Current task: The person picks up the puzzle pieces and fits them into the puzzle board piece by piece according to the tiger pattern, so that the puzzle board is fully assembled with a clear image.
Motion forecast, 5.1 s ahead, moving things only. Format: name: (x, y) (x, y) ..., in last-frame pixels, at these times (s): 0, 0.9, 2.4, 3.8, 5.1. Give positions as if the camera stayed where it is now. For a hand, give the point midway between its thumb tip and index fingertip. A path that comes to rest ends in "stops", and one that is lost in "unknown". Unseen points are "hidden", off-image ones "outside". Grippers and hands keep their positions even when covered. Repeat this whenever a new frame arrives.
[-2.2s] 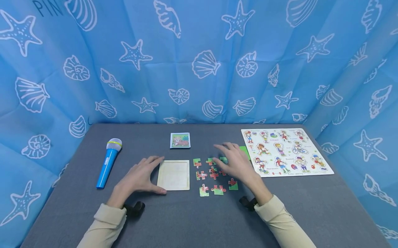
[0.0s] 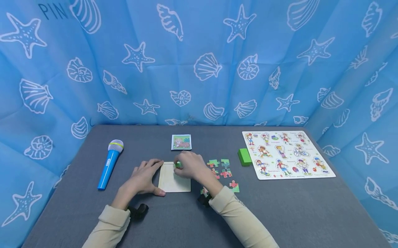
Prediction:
green and orange corner puzzle piece: (179, 165) (172, 171) (166, 168) stops
right hand: (178, 167) (177, 172) (172, 167) (214, 164) (211, 164)

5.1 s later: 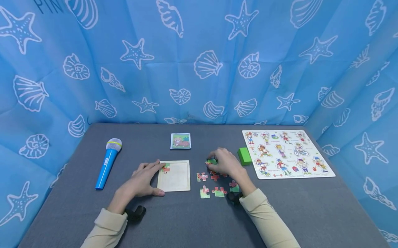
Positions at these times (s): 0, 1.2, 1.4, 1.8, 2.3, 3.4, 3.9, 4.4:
green and orange edge puzzle piece: (211, 162) (191, 162) (185, 163) (179, 166) (172, 165) stops
right hand: (211, 163) (190, 163) (184, 165) (179, 167) (172, 167) stops

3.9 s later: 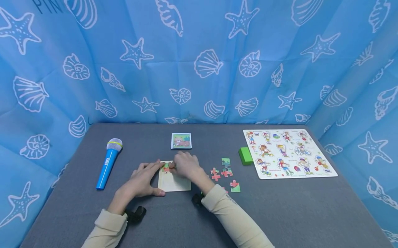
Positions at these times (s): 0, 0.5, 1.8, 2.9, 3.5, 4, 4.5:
right hand: (173, 168) (173, 168) (223, 160) (224, 163) (225, 162) (224, 162) (219, 160)

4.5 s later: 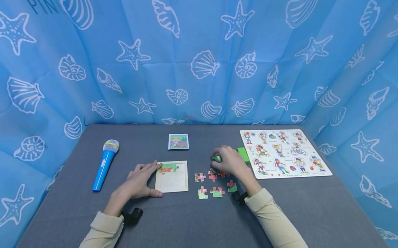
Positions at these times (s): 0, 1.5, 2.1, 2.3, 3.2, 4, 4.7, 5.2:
green and blue corner puzzle piece: (216, 158) (180, 165) stops
right hand: (216, 161) (179, 167) (178, 168) (180, 168) stops

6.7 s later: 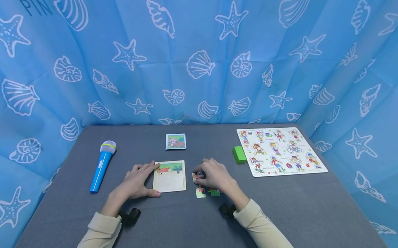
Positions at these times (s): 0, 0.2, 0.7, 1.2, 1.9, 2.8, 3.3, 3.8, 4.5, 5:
pink and orange edge puzzle piece: (198, 176) (198, 176) (197, 176) (197, 176) (196, 176) (194, 174) (194, 175) (193, 175) (189, 176) (183, 176)
right hand: (198, 178) (197, 179) (196, 179) (196, 179) (195, 177) (192, 176) (192, 177) (191, 177) (187, 178) (182, 179)

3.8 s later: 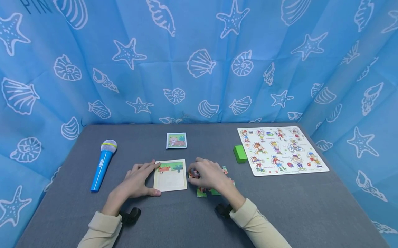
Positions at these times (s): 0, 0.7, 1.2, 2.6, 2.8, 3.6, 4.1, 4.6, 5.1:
pink and orange edge puzzle piece: (193, 174) (189, 175) (184, 176) (162, 175) stops
right hand: (191, 176) (188, 178) (183, 179) (163, 178) stops

